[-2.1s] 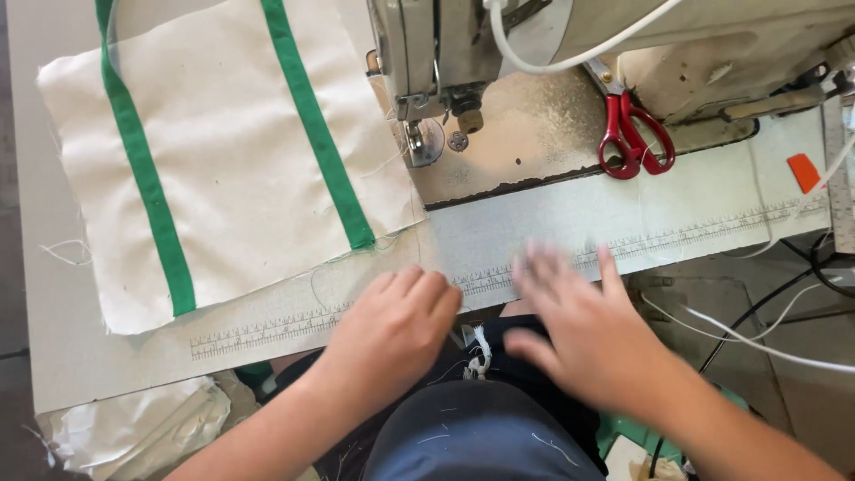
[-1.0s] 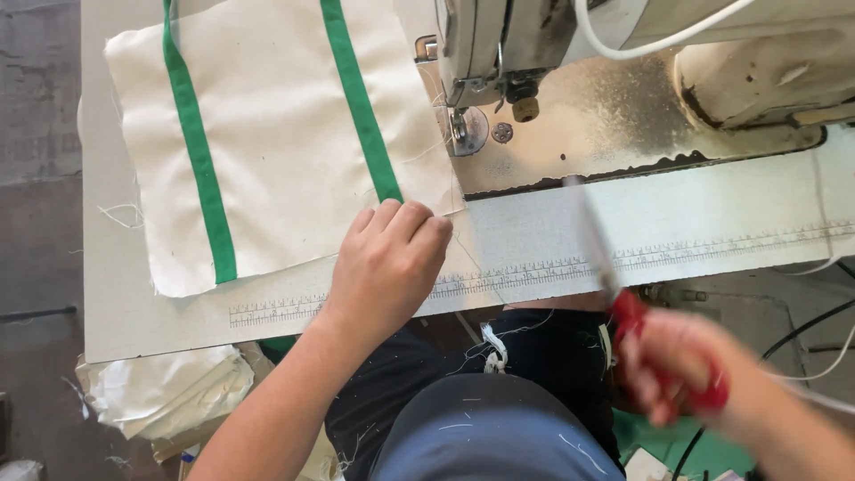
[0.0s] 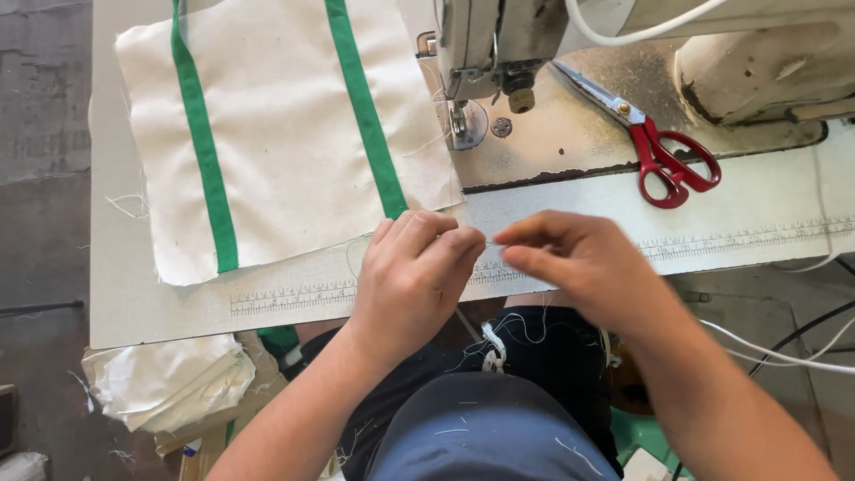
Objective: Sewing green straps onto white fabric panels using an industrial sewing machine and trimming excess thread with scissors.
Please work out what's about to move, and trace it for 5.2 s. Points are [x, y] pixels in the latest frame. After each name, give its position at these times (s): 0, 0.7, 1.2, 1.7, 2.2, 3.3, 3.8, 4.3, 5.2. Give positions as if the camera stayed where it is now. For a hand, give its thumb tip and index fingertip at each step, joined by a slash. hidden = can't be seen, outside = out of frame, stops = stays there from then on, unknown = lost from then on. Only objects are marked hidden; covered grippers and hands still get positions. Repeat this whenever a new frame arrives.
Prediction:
left hand: [474, 237]/[475, 239] [427, 129]/[424, 134] [448, 111]/[448, 113] [432, 108]/[432, 117] [422, 111]/[430, 118] stops
right hand: [512, 249]/[503, 236] [527, 396]/[501, 325] [637, 111]/[632, 80] [656, 135]/[672, 128] [650, 109]/[679, 133] [502, 109]/[516, 108] [483, 123]/[494, 123] [491, 119]/[514, 143] [493, 122]/[515, 144]

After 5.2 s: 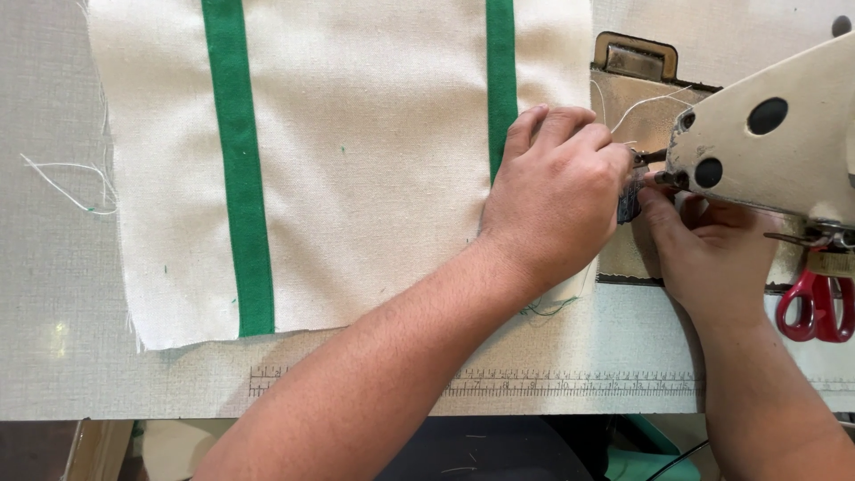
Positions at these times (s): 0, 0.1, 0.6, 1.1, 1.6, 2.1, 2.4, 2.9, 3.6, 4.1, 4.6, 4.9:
left hand: [605, 174]/[610, 180] [601, 174]/[610, 179] [602, 175]/[609, 178] [601, 174]/[610, 178] [602, 174]/[610, 179] [602, 175]/[611, 177] [602, 175]/[611, 178] [599, 179]/[611, 182] [617, 173]/[618, 163] [631, 134]/[623, 127] [624, 164]/[617, 169] [614, 168]/[611, 177]
right hand: [649, 187]/[674, 230] [650, 187]/[673, 231] [652, 186]/[670, 221] [651, 185]/[671, 225] [647, 184]/[679, 236] [650, 185]/[662, 210] [647, 184]/[676, 231] [636, 181]/[660, 217] [645, 177]/[675, 227] [645, 175]/[664, 178] [647, 181]/[664, 198] [649, 180]/[661, 190]

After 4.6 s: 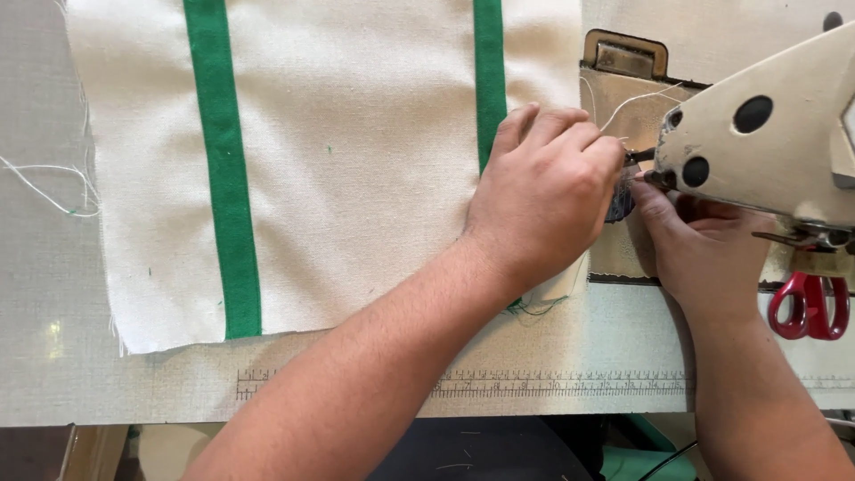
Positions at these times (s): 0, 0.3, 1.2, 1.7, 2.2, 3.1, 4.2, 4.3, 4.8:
left hand: [611, 164]/[604, 169] [601, 168]/[598, 176] [598, 165]/[598, 176] [596, 167]/[598, 178] [597, 168]/[599, 178] [589, 167]/[595, 178] [611, 186]/[624, 147] [616, 186]/[626, 148] [608, 187]/[620, 174]
right hand: [637, 179]/[654, 197] [639, 179]/[650, 188] [640, 180]/[648, 187] [640, 180]/[653, 201] [639, 180]/[649, 195] [638, 176]/[652, 183] outside/[852, 160] outside [637, 203]/[650, 173]

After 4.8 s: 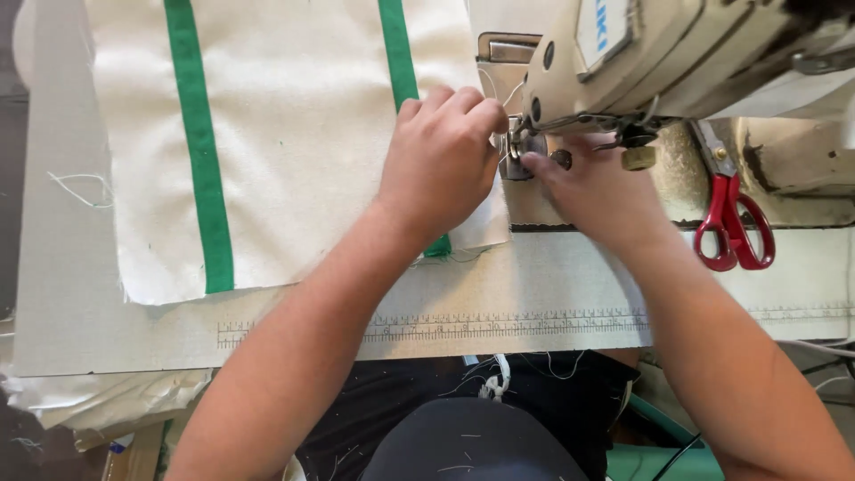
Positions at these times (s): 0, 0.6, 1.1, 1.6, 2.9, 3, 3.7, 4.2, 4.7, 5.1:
white fabric panel with green strap: [297, 127] [297, 127] [298, 117] [330, 191] [352, 199] [355, 198] [399, 193] [407, 173] stops
left hand: [491, 145]/[496, 132] [496, 143]/[489, 131] [484, 175]/[482, 133] [444, 190]/[437, 122] [443, 256]/[483, 250] [458, 245]/[492, 208] [530, 201]/[512, 116] [542, 180]/[521, 102] [548, 185]/[509, 107] [546, 192]/[515, 105]
right hand: [528, 159]/[545, 138] [541, 167]/[544, 164] [588, 145]/[615, 149] [513, 255]/[510, 214] [565, 134]/[573, 162] [551, 138]/[568, 179] [547, 245]/[556, 218] [559, 227]/[565, 201] [578, 229]/[587, 195] [836, 203]/outside

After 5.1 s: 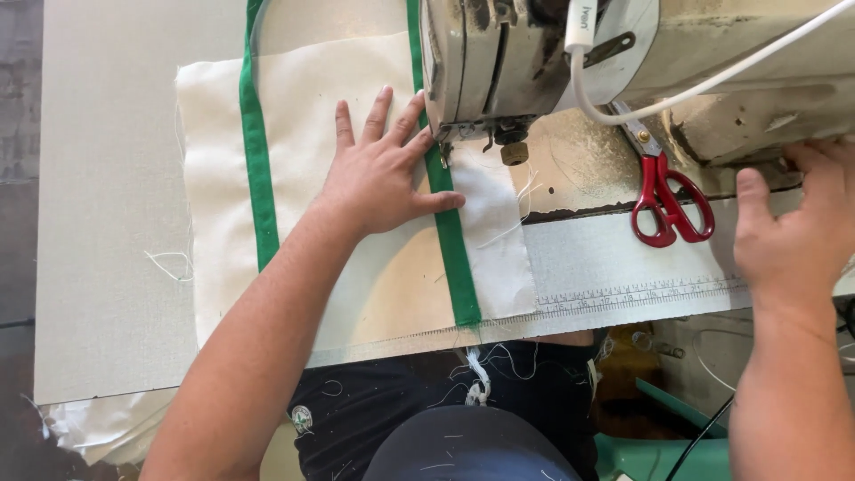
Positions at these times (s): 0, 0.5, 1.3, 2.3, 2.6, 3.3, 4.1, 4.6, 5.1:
left hand: [468, 195]/[440, 122] [464, 194]/[435, 123] [466, 263]/[446, 193] [467, 263]/[445, 191] [466, 263]/[443, 187] [465, 268]/[445, 186] [464, 267]/[443, 192] [465, 266]/[443, 187] [464, 268]/[441, 198]
right hand: [754, 170]/[792, 149] [742, 173]/[766, 158] [486, 145]/[505, 167] [548, 71]/[529, 85] [534, 140]/[566, 157] [494, 251]/[493, 193] [494, 329]/[473, 301] [498, 352]/[475, 316] [498, 343]/[475, 313]

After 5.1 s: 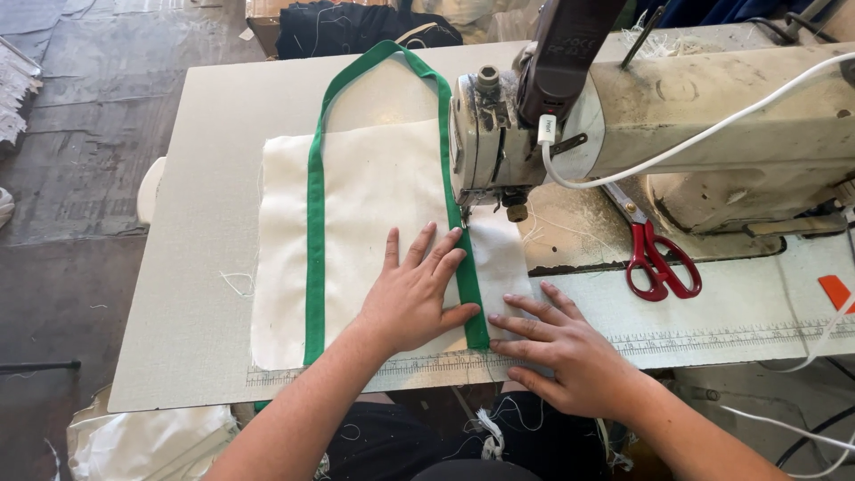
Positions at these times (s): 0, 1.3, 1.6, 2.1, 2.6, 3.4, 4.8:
white fabric panel with green strap: [390, 240] [390, 241] [390, 243] [389, 241] [390, 238] [387, 231] [387, 175]
left hand: [480, 308]/[462, 251] [485, 321]/[469, 257] [486, 331]/[468, 262] [485, 332]/[468, 261] [486, 335]/[469, 260] [483, 335]/[464, 264] [470, 243]/[457, 194]
right hand: [508, 374]/[489, 347] [510, 370]/[490, 350] [509, 371]/[490, 351] [508, 370]/[491, 351] [508, 368]/[490, 349] [510, 355]/[488, 338] [486, 277]/[472, 251]

